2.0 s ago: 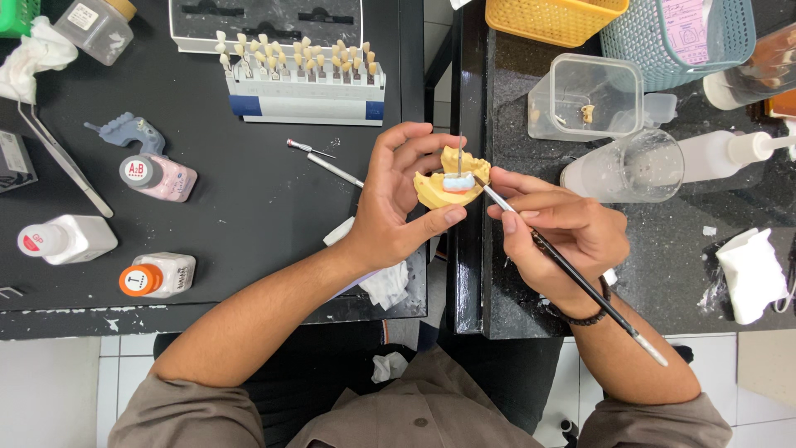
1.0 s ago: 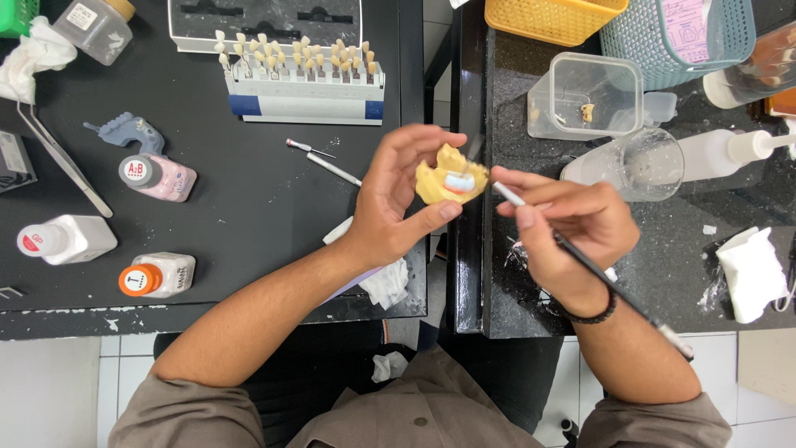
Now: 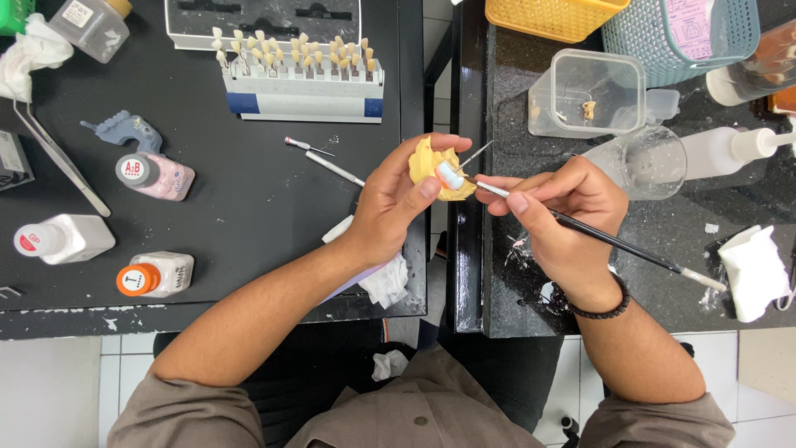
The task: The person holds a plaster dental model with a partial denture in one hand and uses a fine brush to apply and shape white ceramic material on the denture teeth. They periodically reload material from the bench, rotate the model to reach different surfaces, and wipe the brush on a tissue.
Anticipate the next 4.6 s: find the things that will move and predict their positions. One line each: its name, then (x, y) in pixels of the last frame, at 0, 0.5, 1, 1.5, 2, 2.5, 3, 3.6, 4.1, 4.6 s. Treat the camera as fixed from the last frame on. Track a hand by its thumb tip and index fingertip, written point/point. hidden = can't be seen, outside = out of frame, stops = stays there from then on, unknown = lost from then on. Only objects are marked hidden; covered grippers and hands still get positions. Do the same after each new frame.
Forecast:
yellow plaster dental model: (442, 171) (442, 171) (427, 148) (370, 127) (329, 128) (318, 145) (322, 148) (337, 151) (370, 146) (444, 168)
fine black-handled brush: (592, 233) (593, 233) (596, 235) (753, 225) outside (420, 440) (388, 412) (415, 408) (537, 438) (575, 264)
thin metal pin: (475, 154) (476, 155) (437, 123) (372, 86) hidden hidden hidden hidden (375, 121) (449, 130)
left hand: (434, 179)/(456, 143) (436, 179)/(457, 143) (415, 154)/(427, 124) (361, 135)/(361, 105) (324, 135)/(319, 106) (317, 143)/(319, 115) (319, 142)/(321, 112) (331, 148)/(337, 121) (365, 156)/(368, 129) (442, 190)/(432, 160)
right hand: (519, 191)/(539, 199) (519, 191)/(539, 197) (541, 183)/(559, 179) (710, 231)/(725, 224) (386, 382)/(373, 368) (389, 399)/(389, 385) (378, 390)/(365, 378) (396, 383)/(388, 374) (492, 397)/(496, 390) (503, 204)/(529, 202)

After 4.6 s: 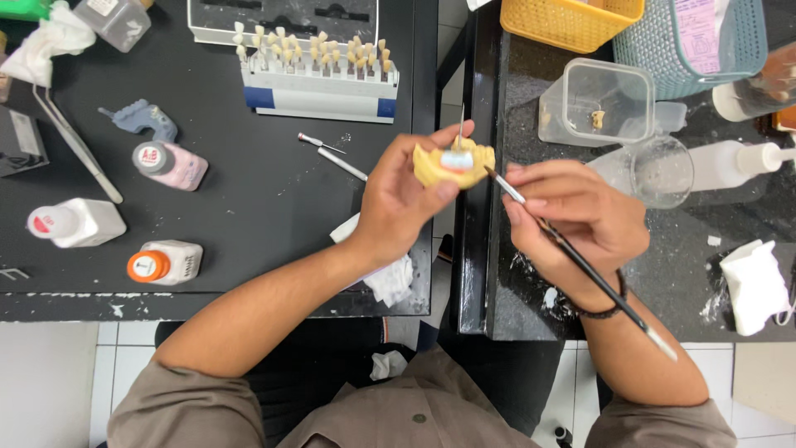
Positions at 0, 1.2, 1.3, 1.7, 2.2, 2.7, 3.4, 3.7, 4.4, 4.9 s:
yellow plaster dental model: (454, 165) (463, 174) (462, 173) (454, 167) (462, 163) (466, 166) (469, 168) stops
fine black-handled brush: (580, 261) (573, 269) (583, 266) (598, 249) (621, 245) (624, 236) (623, 242) (623, 238) (621, 226) (621, 227)
thin metal pin: (460, 128) (473, 161) (476, 156) (483, 154) (500, 178) (504, 185) (508, 188) stops
left hand: (451, 186)/(442, 157) (470, 215)/(448, 175) (465, 211)/(450, 168) (456, 199)/(450, 146) (475, 214)/(476, 178) (475, 215)/(482, 189) (476, 215)/(485, 194) (475, 213)/(487, 197) stops
right hand: (510, 201)/(537, 199) (518, 209)/(545, 211) (527, 207)/(552, 208) (527, 201)/(552, 203) (534, 195)/(559, 200) (537, 192)/(559, 209) (529, 198)/(553, 213) (529, 196)/(553, 211) stops

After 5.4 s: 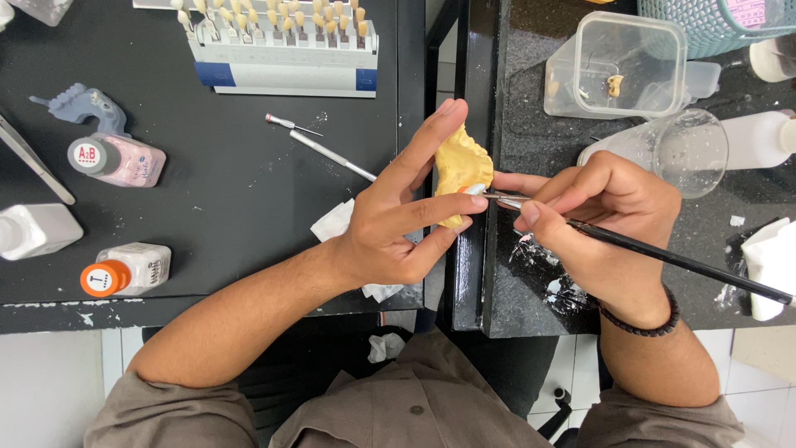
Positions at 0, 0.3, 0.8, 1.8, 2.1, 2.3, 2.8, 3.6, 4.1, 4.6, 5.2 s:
yellow plaster dental model: (463, 172) (463, 170) (463, 166) (461, 169) (460, 174) (462, 172) (461, 173) (461, 178) (428, 175) (421, 190) (426, 197)
fine black-handled brush: (644, 248) (645, 248) (650, 242) (575, 294) (551, 299) (555, 299) (555, 299) (548, 301) (590, 290) (530, 310) (562, 298)
thin metal pin: (507, 197) (508, 195) (506, 193) (488, 156) (486, 156) (488, 156) (487, 160) (486, 151) (454, 166) (443, 197) (449, 229)
left hand: (466, 215)/(485, 207) (466, 214)/(485, 206) (463, 217)/(479, 205) (462, 217)/(456, 157) (461, 223)/(453, 159) (462, 222)/(456, 155) (462, 222)/(454, 159) (463, 222)/(454, 147) (391, 133)/(463, 128) (359, 141)/(459, 169) (383, 179)/(460, 173)
right hand: (529, 197)/(558, 217) (528, 198)/(559, 218) (538, 195)/(562, 214) (515, 217)/(551, 221) (497, 227)/(536, 236) (499, 226)/(537, 233) (499, 222)/(538, 231) (495, 228)/(533, 236) (532, 218)/(564, 218) (474, 267)/(491, 261) (491, 247)/(514, 241)

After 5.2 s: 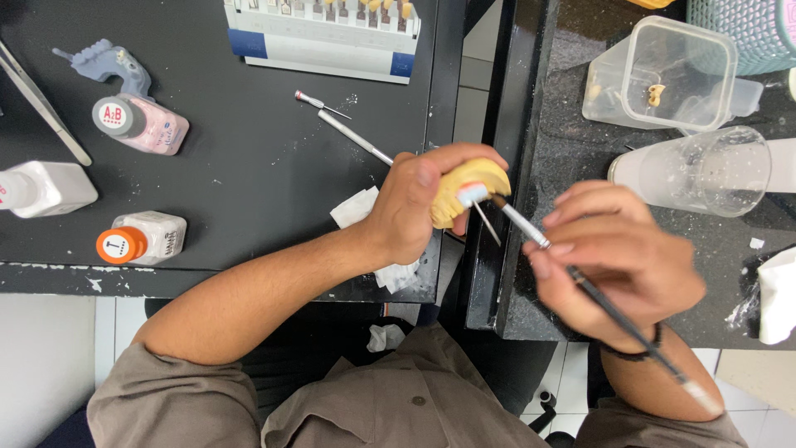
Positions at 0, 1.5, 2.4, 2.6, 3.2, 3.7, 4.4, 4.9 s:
yellow plaster dental model: (466, 188) (468, 187) (466, 192) (468, 189) (474, 200) (453, 170) (433, 177) (415, 187)
fine black-handled brush: (604, 302) (575, 313) (610, 292) (594, 250) (555, 246) (584, 215) outside outside
thin metal pin: (488, 223) (489, 223) (486, 181) (495, 188) (497, 199) (535, 195) (583, 190) (583, 190)
left hand: (430, 165)/(498, 165) (443, 157)/(492, 172) (429, 119)/(507, 173) (435, 130)/(506, 169) (451, 143)/(508, 180) (416, 116)/(482, 147) (382, 122)/(471, 153) (342, 121)/(464, 163)
right hand: (530, 245)/(558, 240) (504, 250)/(529, 249) (548, 250)/(572, 221) (518, 227)/(560, 209) (502, 218)/(541, 208) (594, 201)/(587, 192) outside (782, 273)/(765, 267)

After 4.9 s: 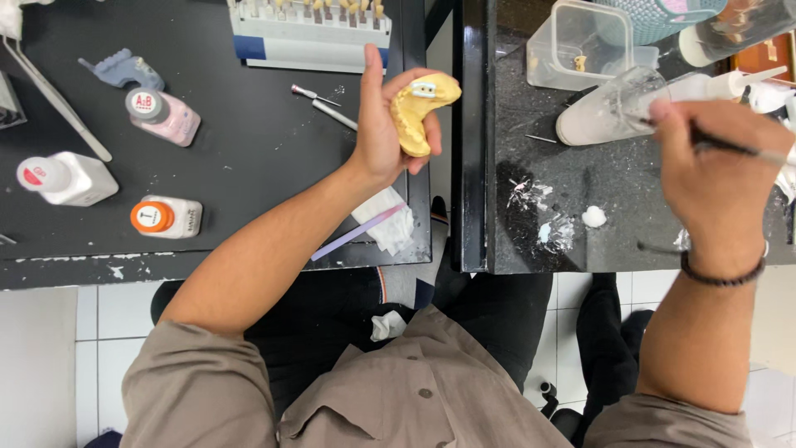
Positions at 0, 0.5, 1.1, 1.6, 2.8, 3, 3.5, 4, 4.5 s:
yellow plaster dental model: (419, 107) (407, 101) (419, 106) (454, 98) (464, 118) (463, 115) (462, 115) (456, 109) (451, 114)
fine black-handled brush: (719, 143) (421, 306) (505, 306) (543, 144) (558, 159) (544, 168) (538, 159) (637, 151) (679, 253)
left hand: (364, 52)/(453, 88) (349, 48)/(442, 80) (364, 50)/(456, 88) (473, 132)/(486, 80) (481, 158)/(494, 93) (486, 159)/(498, 95) (484, 161)/(498, 98) (483, 158)/(485, 86) (485, 165)/(479, 94)
right hand: (680, 120)/(670, 123) (407, 285)/(404, 271) (470, 281)/(464, 269) (494, 111)/(505, 97) (497, 132)/(518, 123) (489, 137)/(512, 127) (486, 138)/(503, 125) (593, 136)/(609, 131) (635, 240)/(630, 245)

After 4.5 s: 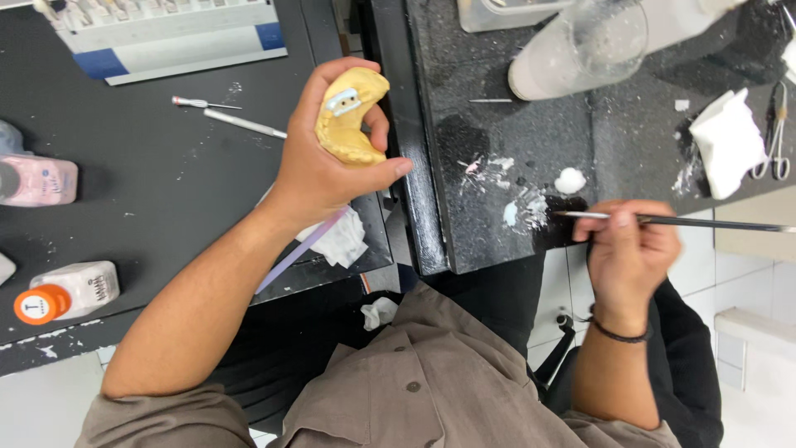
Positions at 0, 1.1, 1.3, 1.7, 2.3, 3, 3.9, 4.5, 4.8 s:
yellow plaster dental model: (347, 115) (351, 120) (363, 126) (373, 135) (381, 138) (380, 137) (381, 119) (382, 124) (385, 125)
fine black-handled brush: (678, 221) (698, 231) (693, 233) (515, 147) (501, 155) (477, 170) (515, 149) (487, 178) (522, 165)
left hand: (408, 170)/(378, 77) (411, 176)/(383, 85) (414, 192)/(394, 89) (401, 199)/(418, 101) (404, 201)/(427, 99) (404, 202)/(428, 97) (408, 165)/(392, 70) (407, 179)/(400, 78) (408, 180)/(404, 80)
right hand: (623, 210)/(618, 215) (632, 202)/(628, 206) (636, 196)/(637, 199) (438, 130)/(451, 114) (423, 137)/(439, 121) (411, 150)/(417, 132) (441, 132)/(447, 112) (425, 155)/(429, 137) (432, 148)/(444, 127)

